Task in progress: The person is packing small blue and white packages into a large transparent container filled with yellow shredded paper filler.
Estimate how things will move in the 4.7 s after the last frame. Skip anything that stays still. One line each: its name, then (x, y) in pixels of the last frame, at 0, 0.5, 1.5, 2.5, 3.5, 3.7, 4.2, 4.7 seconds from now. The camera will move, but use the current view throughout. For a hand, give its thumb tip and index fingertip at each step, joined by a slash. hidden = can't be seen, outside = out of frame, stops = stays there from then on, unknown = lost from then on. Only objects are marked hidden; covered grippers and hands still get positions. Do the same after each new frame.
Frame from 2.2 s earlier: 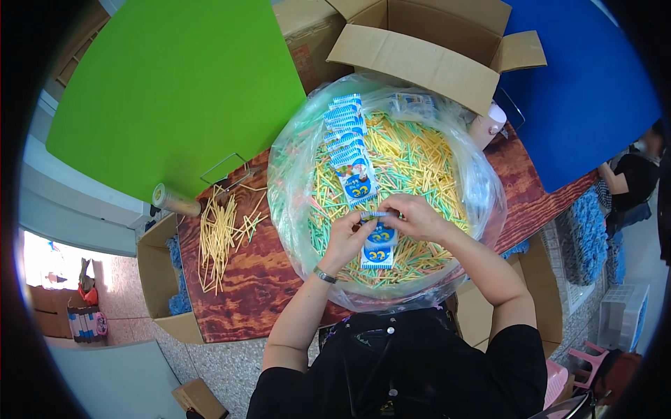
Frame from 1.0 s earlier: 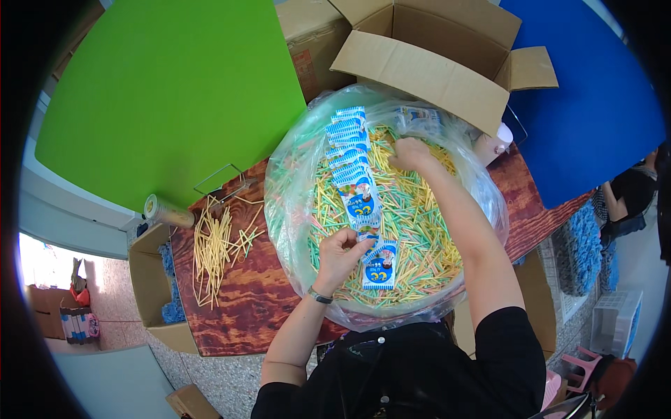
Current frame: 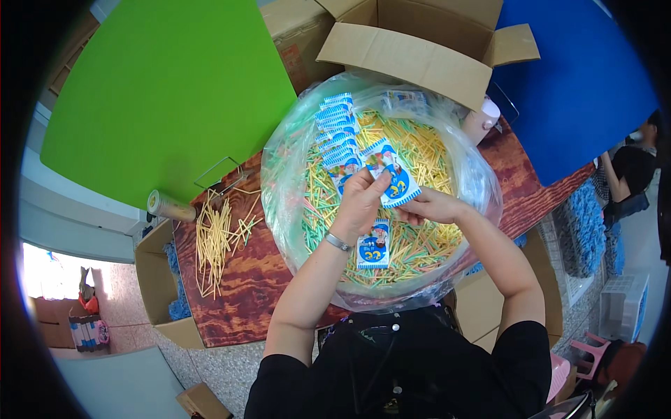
blue and white candy packet: (390, 174) (389, 168) (374, 215) (378, 214) (350, 186) stops
blue and white candy packet: (373, 245) (373, 245) (373, 245) (373, 245) (373, 245) (373, 245) (372, 246) (372, 232)
left hand: (387, 175)/(389, 171) (383, 165)/(385, 164) (375, 222)/(365, 217) (368, 227)/(368, 222) (343, 204)/(341, 192) (359, 217)/(363, 203) (359, 203)/(358, 188) (372, 230)/(367, 223)
right hand: (398, 202)/(401, 212) (398, 205)/(396, 212) (407, 215)/(424, 214) (420, 210)/(421, 208) (360, 182)/(358, 170) (357, 168)/(359, 164) (383, 227)/(389, 213) (388, 222)/(390, 216)

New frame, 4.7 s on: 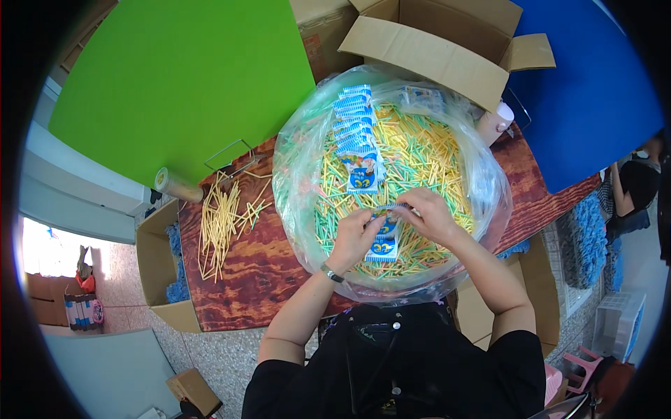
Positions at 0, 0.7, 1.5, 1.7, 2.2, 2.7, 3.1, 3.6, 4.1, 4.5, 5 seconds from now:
blue and white candy packet: (384, 221) (381, 205) (371, 190) (372, 197) (371, 207) (371, 208) (367, 184) (358, 171) stops
blue and white candy packet: (383, 247) (383, 247) (383, 247) (383, 247) (383, 247) (383, 247) (383, 247) (381, 236) (384, 228) (381, 216) (374, 205)
bunch of colored candy straws: hidden hidden (413, 169) (406, 179) (396, 195) (388, 192) hidden hidden hidden hidden hidden
left hand: (383, 221)/(378, 213) (378, 215)/(370, 218) (370, 202)/(362, 202) (367, 204)/(360, 203) (365, 212)/(364, 205) (371, 209)/(373, 201) (367, 206)/(360, 186) (365, 200)/(371, 186) (378, 221)/(374, 206) (383, 217)/(370, 224) (378, 212)/(368, 215)
right hand: (399, 214)/(401, 207) (400, 139)/(408, 134) (422, 183)/(431, 176) (421, 190)/(429, 181) (423, 199)/(423, 191) (404, 208)/(402, 182) (379, 184)/(365, 158) (390, 212)/(392, 201) (403, 212)/(400, 208) (390, 201)/(390, 193) (410, 132)/(410, 131)

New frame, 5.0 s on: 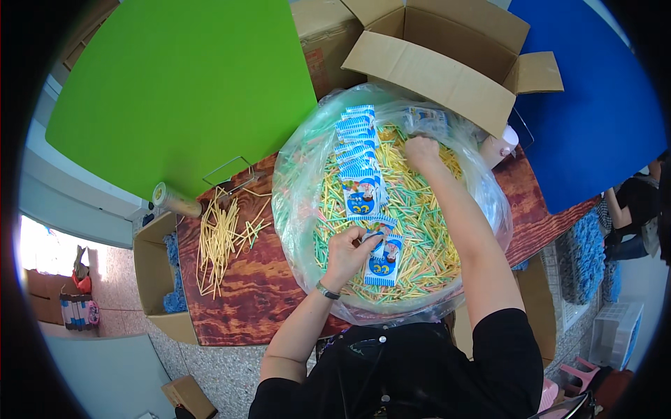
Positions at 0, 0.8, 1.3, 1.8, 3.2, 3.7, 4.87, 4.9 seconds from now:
blue and white candy packet: (375, 230) (403, 204) (390, 222) (381, 235) (364, 203) stops
blue and white candy packet: (383, 263) (383, 263) (383, 263) (383, 263) (383, 263) (383, 255) (378, 225) (378, 224)
bunch of colored candy straws: hidden (418, 237) (443, 222) (412, 229) hidden hidden hidden hidden
left hand: (379, 239)/(368, 241) (401, 200)/(405, 193) (389, 229)/(382, 228) (384, 236)/(374, 235) (365, 229)/(357, 212) (368, 230)/(370, 216) (378, 237)/(369, 240) (379, 237)/(369, 239)
right hand: (412, 154)/(412, 152) (411, 227)/(411, 239) (431, 227)/(434, 234) (414, 243)/(431, 245) (370, 201)/(363, 180) (399, 242)/(402, 234) (405, 162)/(412, 156) (405, 163)/(412, 157)

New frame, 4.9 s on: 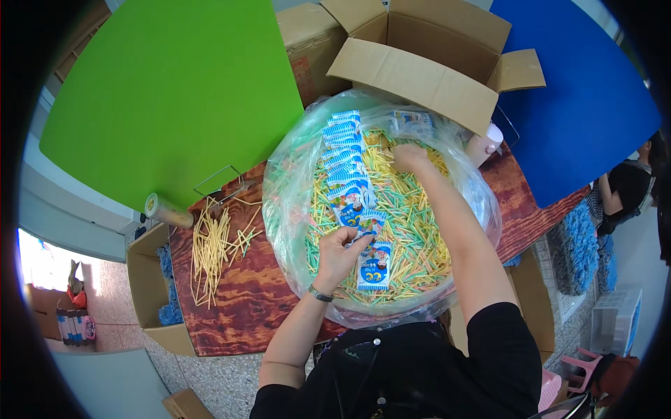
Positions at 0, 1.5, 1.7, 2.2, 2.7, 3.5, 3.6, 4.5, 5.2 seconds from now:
blue and white candy packet: (368, 225) (365, 244) (370, 247) (349, 229) (348, 204) (353, 206) stops
blue and white candy packet: (373, 267) (373, 267) (373, 267) (373, 267) (373, 267) (375, 254) (373, 252) (375, 228) (375, 225)
left hand: (369, 238)/(361, 241) (367, 238)/(359, 236) (371, 240)/(368, 232) (346, 221)/(356, 223) (358, 233)/(363, 217) (373, 248)/(366, 221) (373, 248)/(366, 221) (371, 239)/(366, 239) (372, 233)/(370, 231)
right hand: (393, 165)/(400, 159) (405, 230)/(413, 219) (403, 234)/(411, 221) (377, 228)/(364, 191) (379, 233)/(381, 218) (386, 238)/(384, 228) (387, 235)/(386, 227) (397, 169)/(405, 163) (413, 164)/(416, 160)

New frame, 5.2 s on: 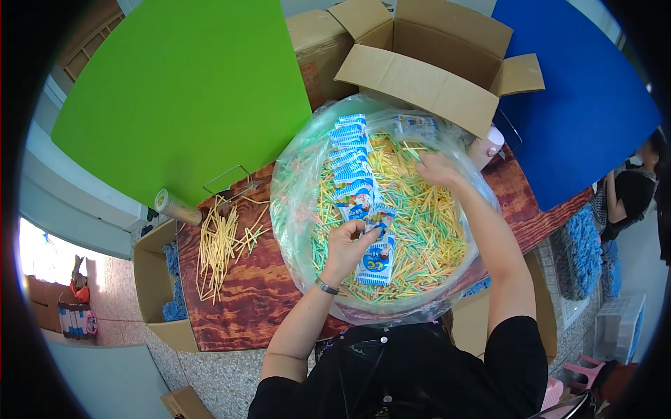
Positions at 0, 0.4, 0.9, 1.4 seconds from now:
blue and white candy packet: (377, 223) (406, 187) (367, 208) (367, 225)
bunch of colored candy straws: (413, 153) (433, 226) (438, 180) hidden
left hand: (375, 232)/(373, 230) (404, 190)/(408, 185) (366, 211)/(368, 202) (368, 232)/(371, 225)
right hand: (416, 167)/(420, 163) (423, 215)/(422, 222) (432, 183)/(435, 187) (430, 199)/(429, 194)

